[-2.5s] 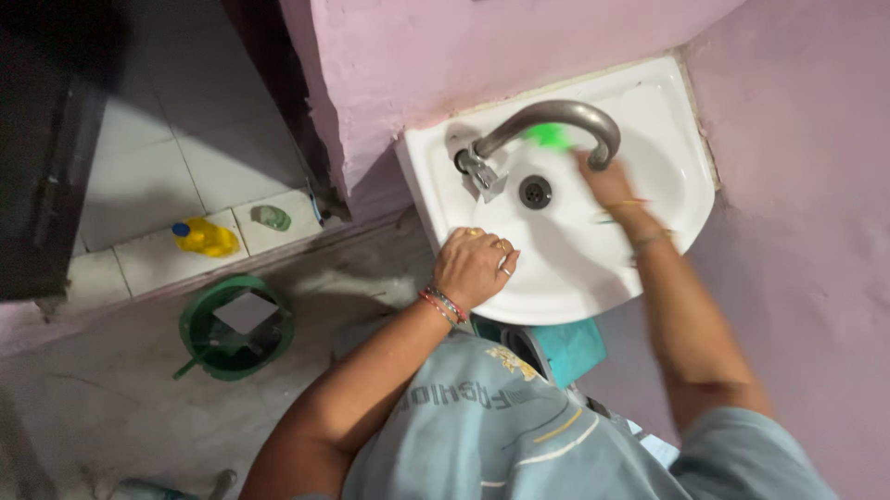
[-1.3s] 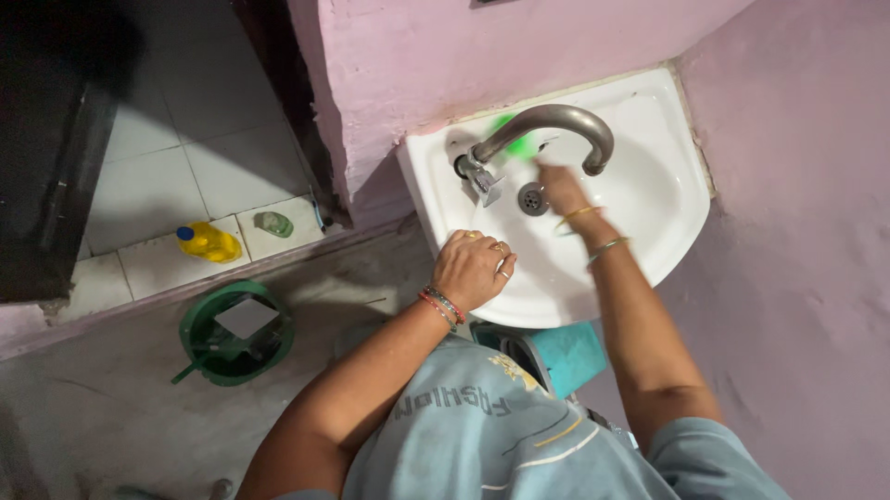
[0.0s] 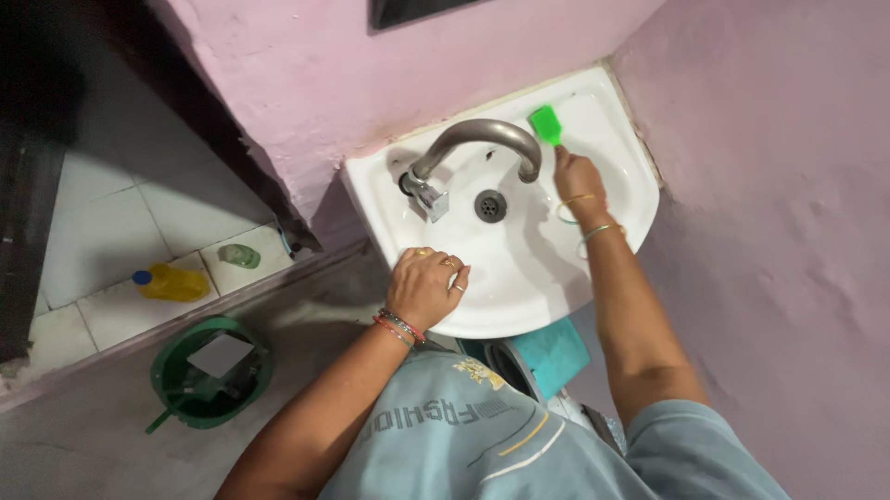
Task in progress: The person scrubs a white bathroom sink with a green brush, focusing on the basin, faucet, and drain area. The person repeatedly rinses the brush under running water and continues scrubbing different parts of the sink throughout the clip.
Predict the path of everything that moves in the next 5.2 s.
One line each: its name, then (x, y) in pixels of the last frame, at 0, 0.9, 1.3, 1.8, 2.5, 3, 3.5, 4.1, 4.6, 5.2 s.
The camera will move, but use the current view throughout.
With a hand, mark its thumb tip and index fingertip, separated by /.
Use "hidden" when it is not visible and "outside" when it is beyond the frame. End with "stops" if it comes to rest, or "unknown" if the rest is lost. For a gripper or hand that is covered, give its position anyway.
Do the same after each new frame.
green scrub brush: (549, 129) (618, 259) (570, 288) (542, 266) (456, 235) (451, 234) (471, 195) (474, 226) (461, 232) (513, 233)
left hand: (467, 269)/(457, 273) (463, 271)/(455, 274) (464, 271)/(455, 255) (461, 269)/(454, 255) (464, 265)/(462, 263) (463, 268)/(460, 267) stops
right hand: (584, 143)/(585, 161) (629, 280)/(632, 295) (581, 318)/(577, 321) (546, 291)/(551, 278) (492, 236)/(500, 234) (488, 211)/(492, 210) (492, 209)/(497, 215) (493, 233)/(504, 238) (499, 224)/(512, 225) (515, 233)/(533, 236)

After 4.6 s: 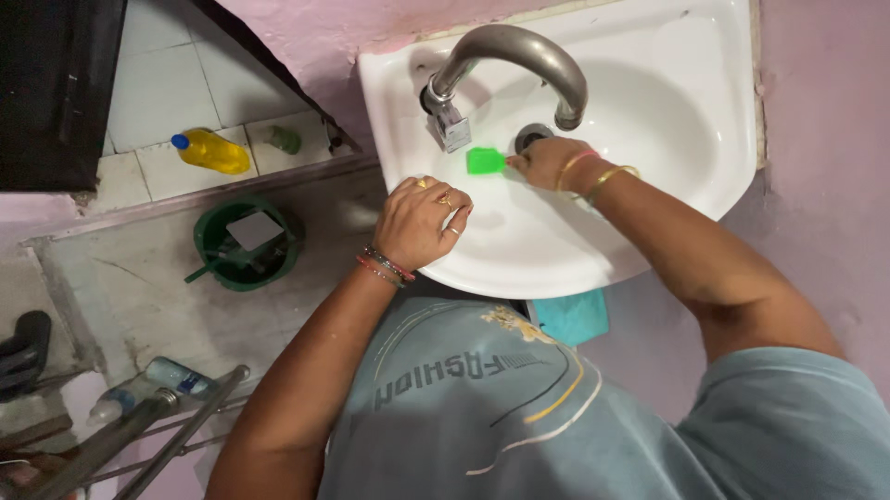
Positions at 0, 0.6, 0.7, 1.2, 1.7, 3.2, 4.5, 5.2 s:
green scrub brush: (491, 161) (550, 173) (558, 176) (511, 163) (471, 164) (631, 81) (599, 37) (605, 6)
right hand: (535, 159)/(553, 163) (551, 173)/(574, 180) (558, 170)/(581, 179) (529, 167)/(553, 174) (514, 156)/(528, 161) (610, 90)/(632, 100) (572, 97)/(575, 106) (604, 64)/(607, 72)

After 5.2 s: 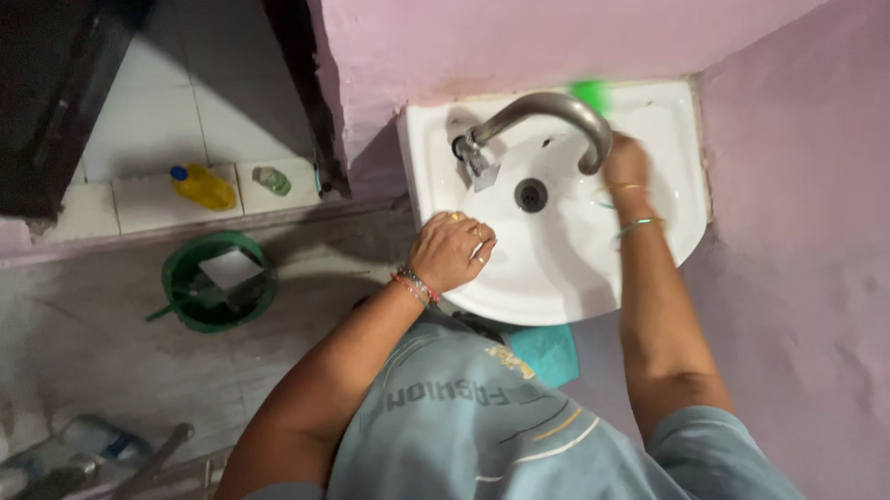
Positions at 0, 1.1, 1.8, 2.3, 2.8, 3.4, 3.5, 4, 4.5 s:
green scrub brush: (592, 99) (645, 102) (660, 154) (622, 209) (589, 237) (574, 157) (587, 152) (602, 128) (587, 129)
left hand: (490, 244)/(485, 243) (494, 241)/(490, 241) (491, 238)/(487, 238) (493, 239)/(489, 238) (483, 237)/(495, 223) (484, 237)/(498, 224) (484, 237)/(499, 223) (485, 238)/(499, 230) (487, 237)/(495, 230)
right hand: (592, 141)/(592, 147) (624, 135)/(621, 145) (628, 185)/(631, 200) (603, 228)/(606, 235) (571, 258)/(576, 267) (536, 179)/(539, 182) (537, 175)/(550, 177) (554, 167)/(549, 163) (569, 153)/(564, 152)

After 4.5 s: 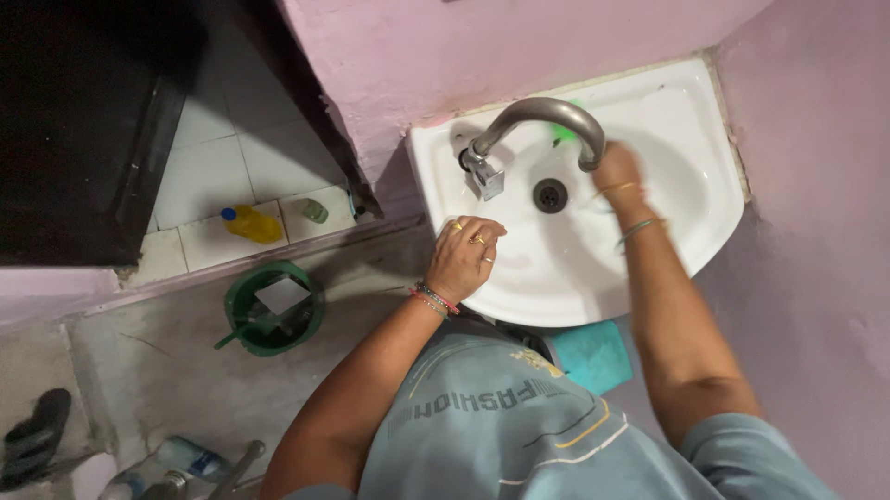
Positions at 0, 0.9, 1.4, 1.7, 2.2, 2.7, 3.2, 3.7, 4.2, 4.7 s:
green scrub brush: (567, 129) (514, 209) (507, 260) stops
chrome faucet handle: (488, 178) (488, 178) (488, 178) (478, 185) (467, 217) (467, 217) (467, 217) (467, 217) (467, 217) hidden
left hand: (494, 241)/(501, 234) (496, 237)/(500, 230) (495, 236)/(492, 228) (494, 238)/(490, 229) (497, 240)/(495, 230) (552, 124)/(548, 84) (513, 119)/(525, 127) (563, 112)/(564, 108) (515, 153)/(512, 124) (568, 135)/(584, 105)
right hand: (579, 148)/(575, 146) (547, 213)/(552, 222) (490, 200)/(501, 164) (494, 210)/(487, 191) (574, 161)/(572, 164) (605, 86)/(586, 83) (598, 168)/(590, 171) (586, 126)/(574, 104) (607, 163)/(601, 170) (652, 121)/(629, 113)

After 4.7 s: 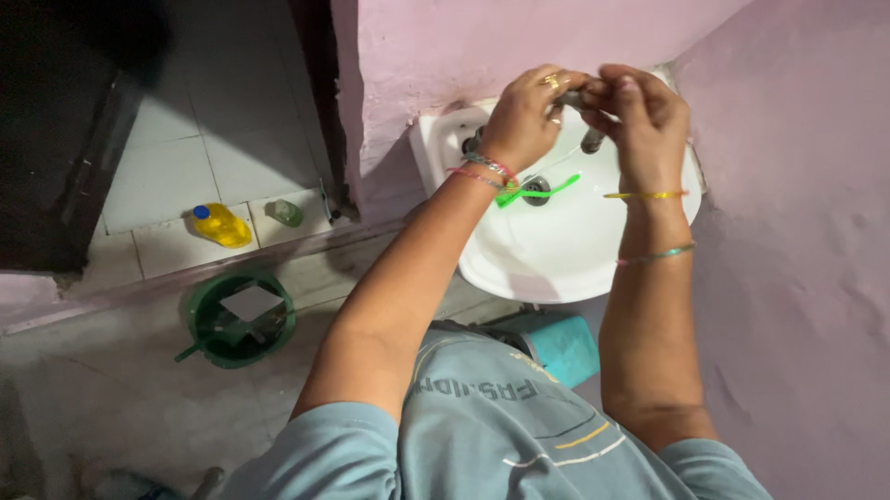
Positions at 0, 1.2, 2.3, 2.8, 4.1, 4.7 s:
green scrub brush: (530, 194) (530, 194) (530, 194) (530, 194) (506, 211) (498, 133)
left hand: (553, 114)/(567, 87) (521, 118)/(522, 98) (546, 116)/(553, 86) (545, 109)/(571, 80) (470, 188)/(470, 159) (468, 185)/(470, 162)
right hand: (629, 88)/(608, 86) (579, 110)/(559, 111) (582, 102)/(561, 112) (572, 150)/(564, 147) (519, 222)/(520, 217) (527, 152)/(526, 148)

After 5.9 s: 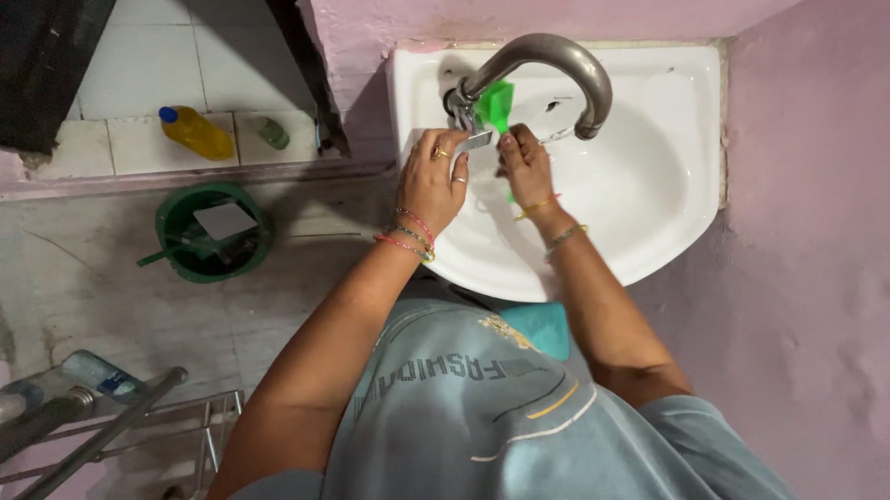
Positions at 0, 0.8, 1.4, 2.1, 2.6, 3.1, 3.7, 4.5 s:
green scrub brush: (496, 110) (563, 155) (476, 219) (685, 219) (683, 167) (685, 101) (567, 105) (484, 107)
left hand: (463, 157)/(464, 134) (464, 160)/(465, 136) (460, 158)/(466, 136) (468, 159)/(469, 137) (476, 163)/(475, 139) stops
right hand: (508, 144)/(504, 154) (567, 170)/(568, 175) (504, 225)/(510, 228) (676, 233)/(676, 243) (690, 179)/(686, 195) (668, 106)/(650, 124) (565, 110)/(557, 128) (518, 112)/(508, 120)

